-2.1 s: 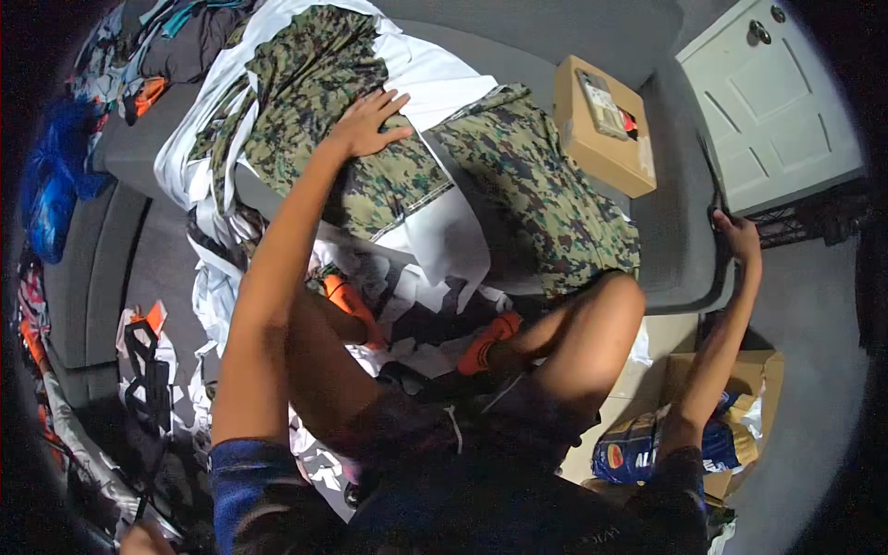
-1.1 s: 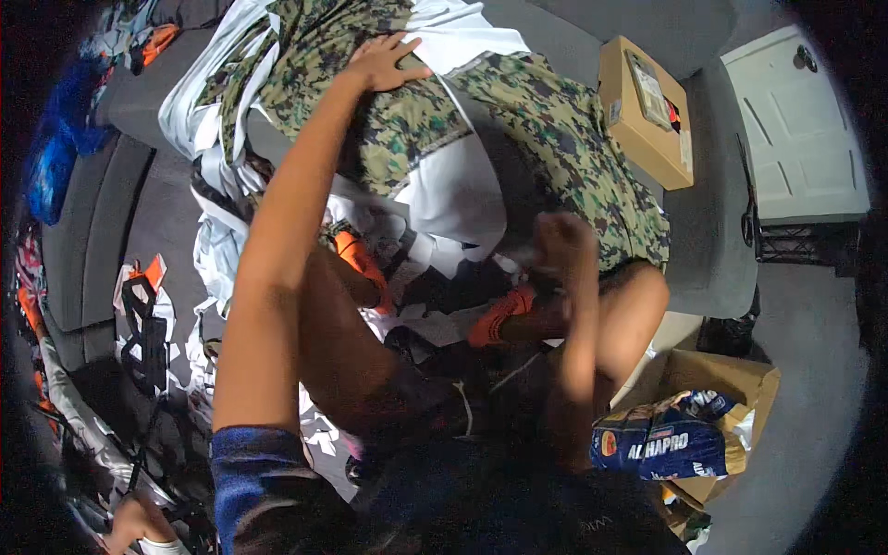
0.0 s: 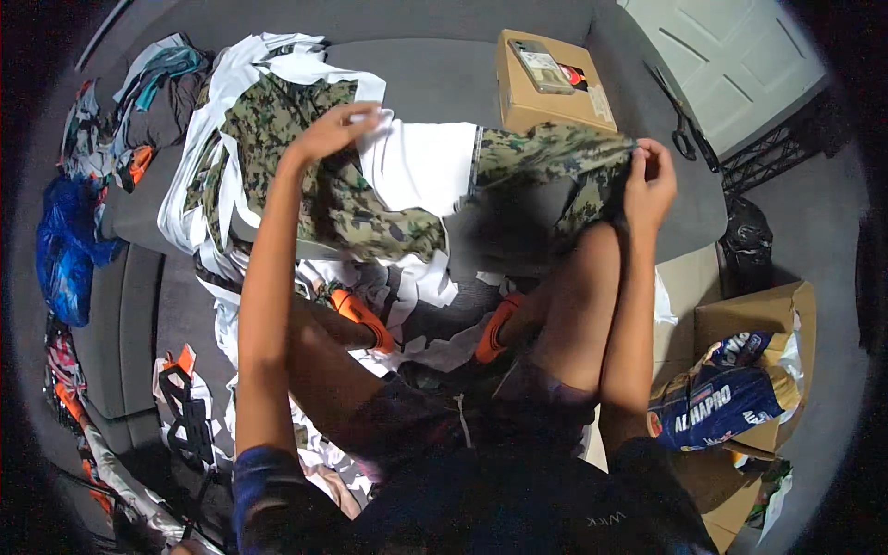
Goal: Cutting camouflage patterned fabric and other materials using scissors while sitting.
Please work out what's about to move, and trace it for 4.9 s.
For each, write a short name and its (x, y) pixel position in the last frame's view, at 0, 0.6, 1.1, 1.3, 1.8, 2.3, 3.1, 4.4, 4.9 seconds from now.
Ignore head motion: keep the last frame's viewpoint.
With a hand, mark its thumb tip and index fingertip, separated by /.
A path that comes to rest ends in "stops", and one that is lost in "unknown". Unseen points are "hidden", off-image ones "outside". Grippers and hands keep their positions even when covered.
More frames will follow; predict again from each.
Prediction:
large black scissors: (680, 122) (680, 122) (680, 122) (680, 122) (680, 122) (680, 122) (680, 122) (680, 122) (691, 141)
camouflage fabric piece: (569, 155) (513, 176) (501, 161) (495, 141) (507, 151) (509, 161) (507, 152) (502, 166) (502, 166)
white and camouflage fabric sheet: (305, 166) (262, 194) (265, 209) (262, 206) (267, 196) (261, 193) (252, 195) (266, 198) (266, 198)
left hand: (376, 131)/(381, 120) (237, 205)/(233, 191) (306, 158)/(290, 146) (287, 161)/(273, 139) (374, 196)/(363, 143) (394, 192)/(378, 156) (360, 141)/(353, 120) (349, 147)/(346, 127) (373, 143)/(373, 130)
right hand: (633, 159)/(633, 150) (579, 177)/(572, 175) (434, 143)/(444, 115) (435, 128)/(438, 104) (451, 139)/(454, 114) (460, 152)/(462, 125) (425, 123)/(432, 100) (700, 152)/(712, 167) (695, 159)/(708, 175)

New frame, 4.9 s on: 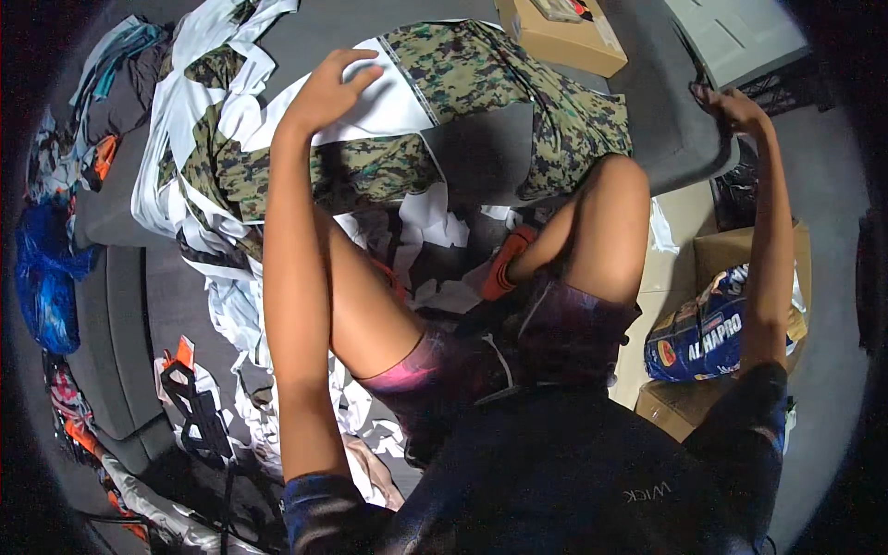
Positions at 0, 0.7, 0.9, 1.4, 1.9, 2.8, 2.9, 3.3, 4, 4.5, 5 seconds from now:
large black scissors: (702, 76) (573, 180) (567, 164) (547, 154) (535, 144) (536, 145) (536, 144) (536, 143) (511, 193) (478, 224) (465, 197)
left hand: (376, 71)/(371, 60) (392, 102)/(407, 87) (388, 95)/(405, 79) (406, 106)/(397, 84) (413, 118)/(396, 77) (412, 119)/(394, 78) (413, 119)/(394, 79) (414, 118)/(395, 75) (422, 119)/(402, 72) (411, 103)/(422, 65) (404, 119)/(423, 107)
right hand: (704, 93)/(717, 110) (584, 217)/(577, 206) (579, 184)/(575, 186) (562, 169)/(569, 166) (558, 158)/(573, 146) (557, 163)/(579, 148) (555, 162)/(577, 148) (555, 162)/(576, 148) (547, 247)/(547, 257) (481, 287)/(481, 281) (465, 253)/(478, 260)

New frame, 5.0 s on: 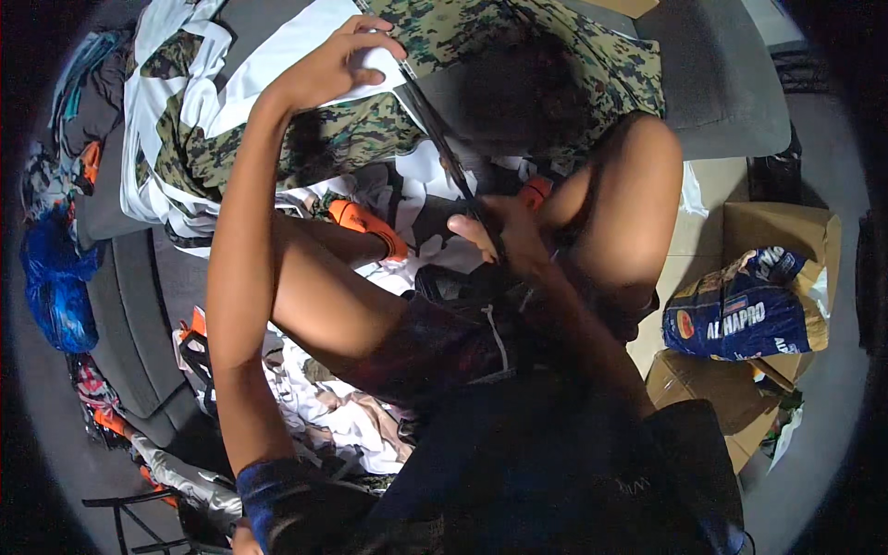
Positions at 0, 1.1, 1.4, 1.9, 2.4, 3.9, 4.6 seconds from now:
large black scissors: (452, 164) (458, 154) (455, 153) (452, 153) (453, 154) (449, 148) (434, 125)
left hand: (377, 74)/(399, 57) (367, 80)/(400, 53) (368, 81)/(403, 52) (376, 75)/(403, 38) (383, 81)/(404, 42) (376, 80)/(398, 23) (376, 78)/(375, 13)
right hand: (456, 227)/(473, 233) (451, 201)/(481, 217) (447, 201)/(483, 223) (442, 197)/(481, 223) (443, 204)/(482, 227) (436, 180)/(477, 204) (417, 154)/(458, 186)

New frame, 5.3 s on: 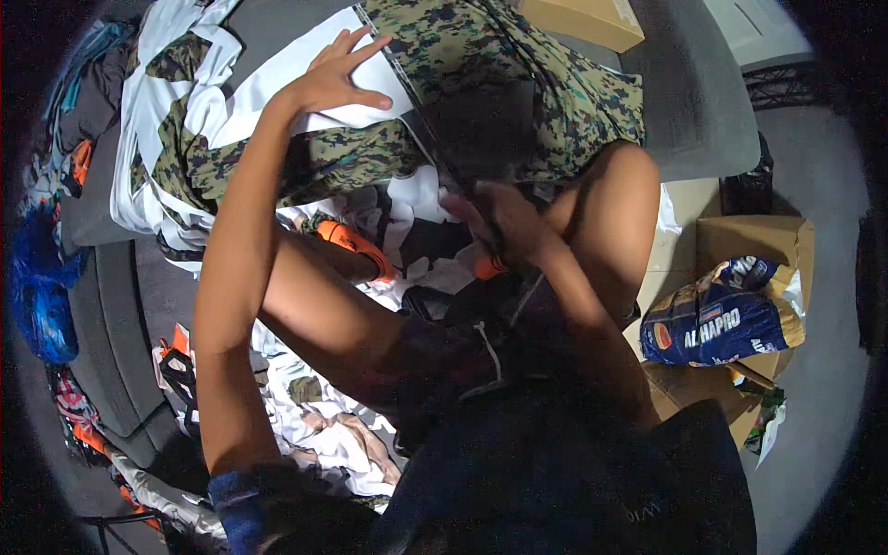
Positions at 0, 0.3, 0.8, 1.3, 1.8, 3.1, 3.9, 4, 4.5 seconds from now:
large black scissors: (447, 169) (440, 144) (432, 130) (434, 119) (423, 109) (416, 106) (404, 85) stops
left hand: (380, 100)/(385, 41) (381, 83)/(376, 24) (383, 92)/(375, 32) (377, 83)/(362, 25) (377, 83)/(358, 26) (374, 85)/(356, 23) (365, 71)/(342, 21) (364, 74)/(340, 24) unknown
right hand: (444, 202)/(474, 229) (427, 169)/(458, 203) (417, 156)/(452, 193) (418, 142)/(450, 181) (403, 122)/(444, 161) (392, 115)/(433, 158) (383, 93)/(422, 133) stops

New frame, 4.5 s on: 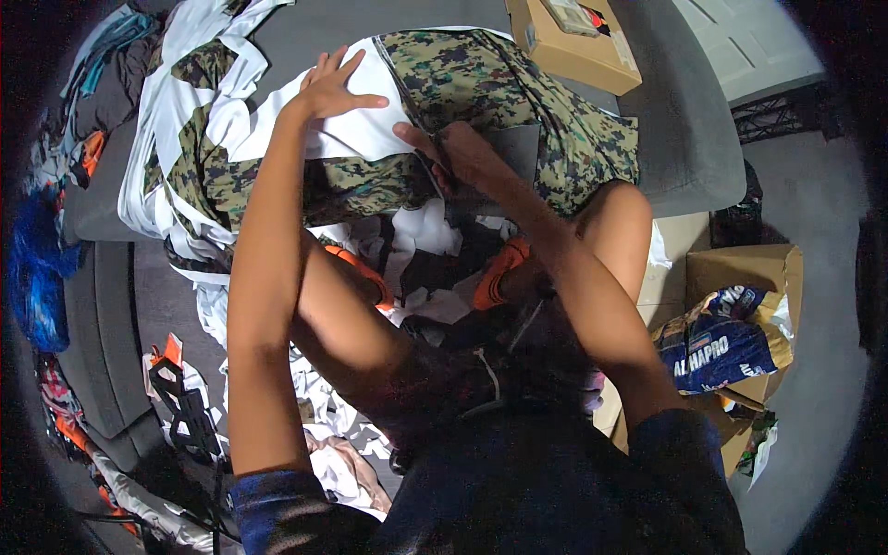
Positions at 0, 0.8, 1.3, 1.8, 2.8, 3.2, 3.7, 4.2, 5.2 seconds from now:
large black scissors: (422, 121) (425, 121) (409, 104) (405, 98) (409, 103) (400, 89) (396, 84) (396, 84) (488, 126)
right hand: (401, 133)/(441, 171) (409, 138)/(438, 169) (393, 114)/(421, 145) (392, 109)/(422, 143) (388, 122)/(415, 144) (391, 113)/(410, 144) (386, 106)/(409, 133) (381, 103)/(411, 130) (470, 140)/(489, 166)

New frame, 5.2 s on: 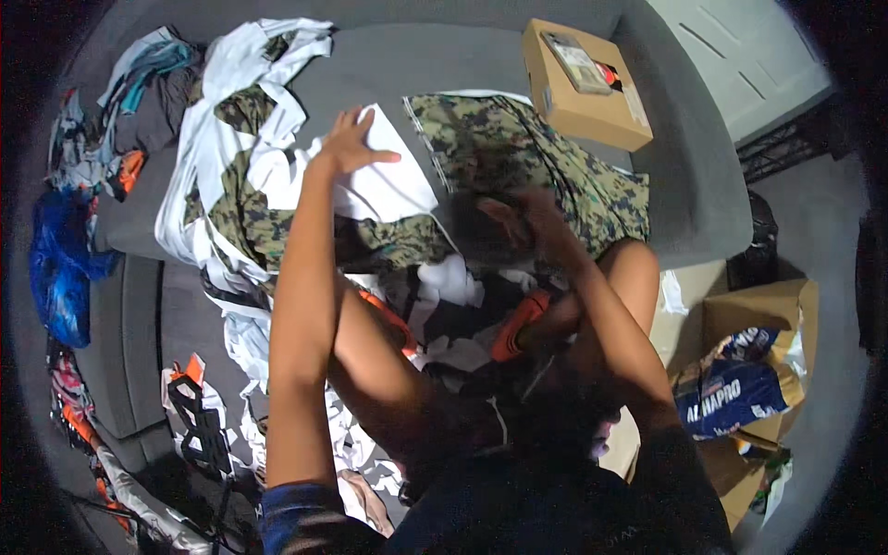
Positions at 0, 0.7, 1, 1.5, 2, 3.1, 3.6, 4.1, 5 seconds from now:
large black scissors: (508, 191) (641, 143) (743, 117) (719, 150) (715, 146) (716, 154) stops
camouflage fabric piece: (538, 164) (608, 180) (510, 176) (255, 409) hidden hidden hidden hidden hidden
white and camouflage fabric sheet: (257, 201) (257, 201) (257, 201) (257, 201) (257, 201) (280, 163) (305, 178) (301, 184) (355, 187)
left hand: (395, 161)/(370, 110) (533, 150)/(523, 153) (232, 147)/(253, 116) (231, 432)/(237, 408) (147, 350)/(139, 328) (447, 92)/(440, 70) (416, 149)/(411, 113) (470, 208)/(464, 151) (448, 270)/(440, 222)
right hand: (490, 206)/(508, 229) (614, 180)/(615, 195) (725, 146)/(740, 174) (710, 162)/(731, 176) (714, 153)/(725, 149) (730, 168)/(732, 168) (733, 169)/(734, 167) (738, 171)/(739, 170) (562, 217)/(554, 199)

